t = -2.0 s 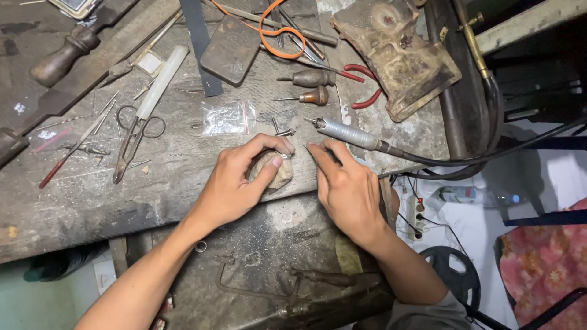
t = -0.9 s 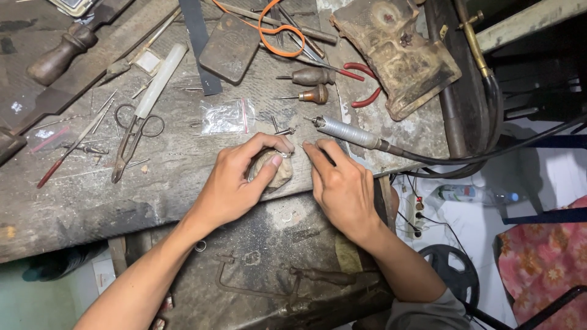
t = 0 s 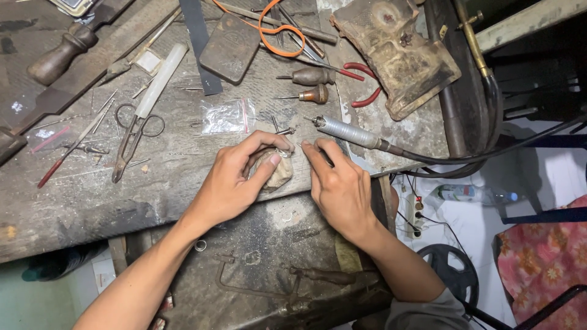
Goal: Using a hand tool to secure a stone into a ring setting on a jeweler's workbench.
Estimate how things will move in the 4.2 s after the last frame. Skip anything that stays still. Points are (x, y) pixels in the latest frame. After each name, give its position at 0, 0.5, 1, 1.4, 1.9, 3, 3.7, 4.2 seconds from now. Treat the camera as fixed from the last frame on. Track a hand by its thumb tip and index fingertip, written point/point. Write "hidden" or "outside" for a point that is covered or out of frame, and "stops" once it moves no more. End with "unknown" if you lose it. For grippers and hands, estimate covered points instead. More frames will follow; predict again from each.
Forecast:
thin metal pick: (305, 145) (303, 146) (305, 146) (303, 147) (303, 147) (291, 158) (288, 156) (287, 156)
right hand: (314, 160)/(304, 149) (315, 158)/(305, 149) (314, 160)/(305, 151) (318, 158)/(307, 151) (315, 159)/(306, 150) (307, 170)/(294, 163) (305, 167)/(290, 160) (305, 167)/(289, 161)

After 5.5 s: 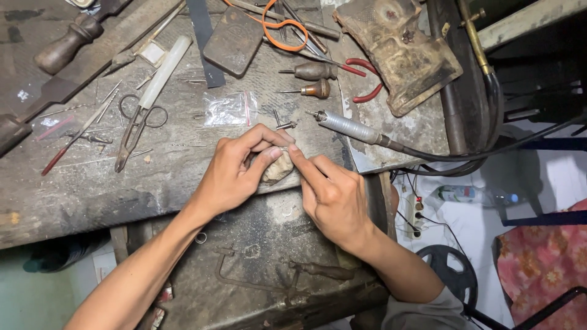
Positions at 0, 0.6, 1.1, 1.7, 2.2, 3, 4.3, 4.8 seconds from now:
setting tool with grey wooden handle: (312, 71) (312, 71) (312, 71) (312, 71) (312, 71) (336, 77) (318, 168) (317, 169)
left hand: (278, 148)/(290, 146) (278, 149)/(288, 146) (280, 148)/(289, 143) (277, 147)/(288, 144) (278, 152)/(289, 140) (274, 145)/(289, 141) (279, 142)/(293, 140) (277, 136)/(294, 135)
right hand: (304, 168)/(289, 155) (305, 167)/(290, 152) (307, 165)/(291, 157) (356, 121)/(344, 117) (330, 88)/(321, 67) (326, 77)/(329, 61) (307, 164)/(292, 154) (305, 163)/(293, 151)

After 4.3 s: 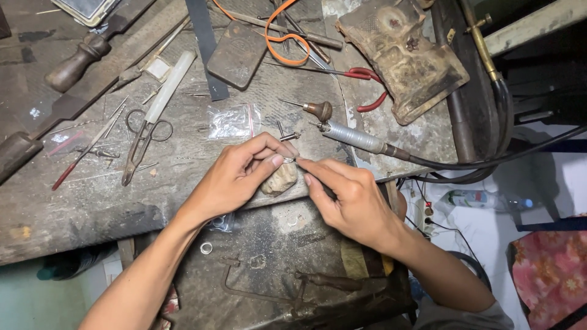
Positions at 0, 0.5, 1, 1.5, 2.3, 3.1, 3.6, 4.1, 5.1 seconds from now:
right hand: (309, 177)/(295, 167) (308, 176)/(295, 164) (303, 180)/(293, 166) (299, 175)/(292, 169) (298, 167)/(291, 165) (299, 166)/(291, 164) (298, 166)/(292, 165) (314, 167)/(310, 159) (307, 174)/(295, 163)

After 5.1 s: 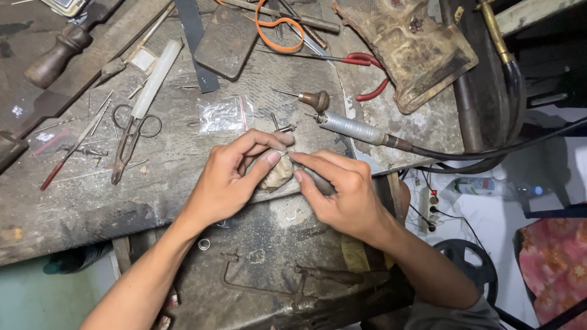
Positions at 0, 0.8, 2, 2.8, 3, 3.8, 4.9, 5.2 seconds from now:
right hand: (300, 170)/(288, 159) (298, 164)/(285, 156) (296, 162)/(286, 158) (297, 161)/(285, 159) (295, 161)/(286, 158) (296, 163)/(297, 163) (295, 164)/(305, 170) (294, 164)/(308, 170)

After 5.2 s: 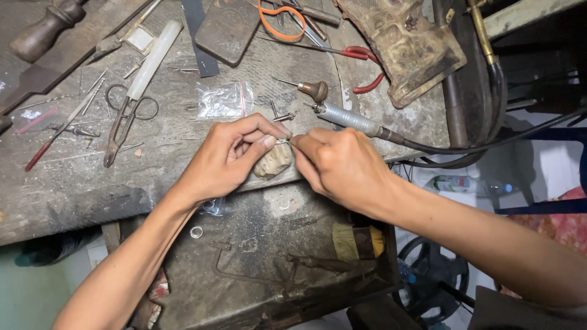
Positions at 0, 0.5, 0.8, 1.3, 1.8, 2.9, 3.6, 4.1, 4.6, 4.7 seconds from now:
right hand: (295, 150)/(308, 157) (295, 150)/(307, 155) (298, 146)/(299, 148) (299, 149)/(291, 141) (296, 148)/(287, 145) stops

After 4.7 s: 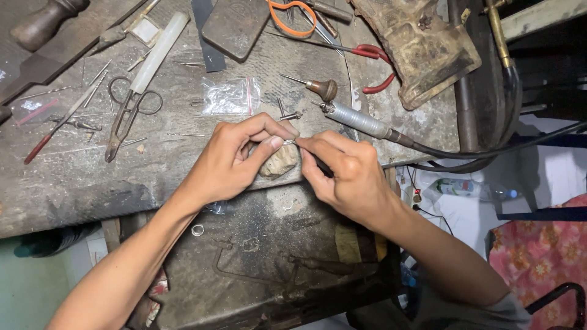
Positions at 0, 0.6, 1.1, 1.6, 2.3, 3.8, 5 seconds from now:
setting tool with grey wooden handle: (321, 165) (321, 162) (324, 157) (327, 151) (330, 148) (336, 164) (325, 165)
right hand: (304, 148)/(295, 150) (304, 149)/(296, 151) (304, 148)/(296, 153) (306, 149)/(299, 151) (307, 148)/(299, 155) (311, 152)/(309, 134) (304, 149)/(293, 144)

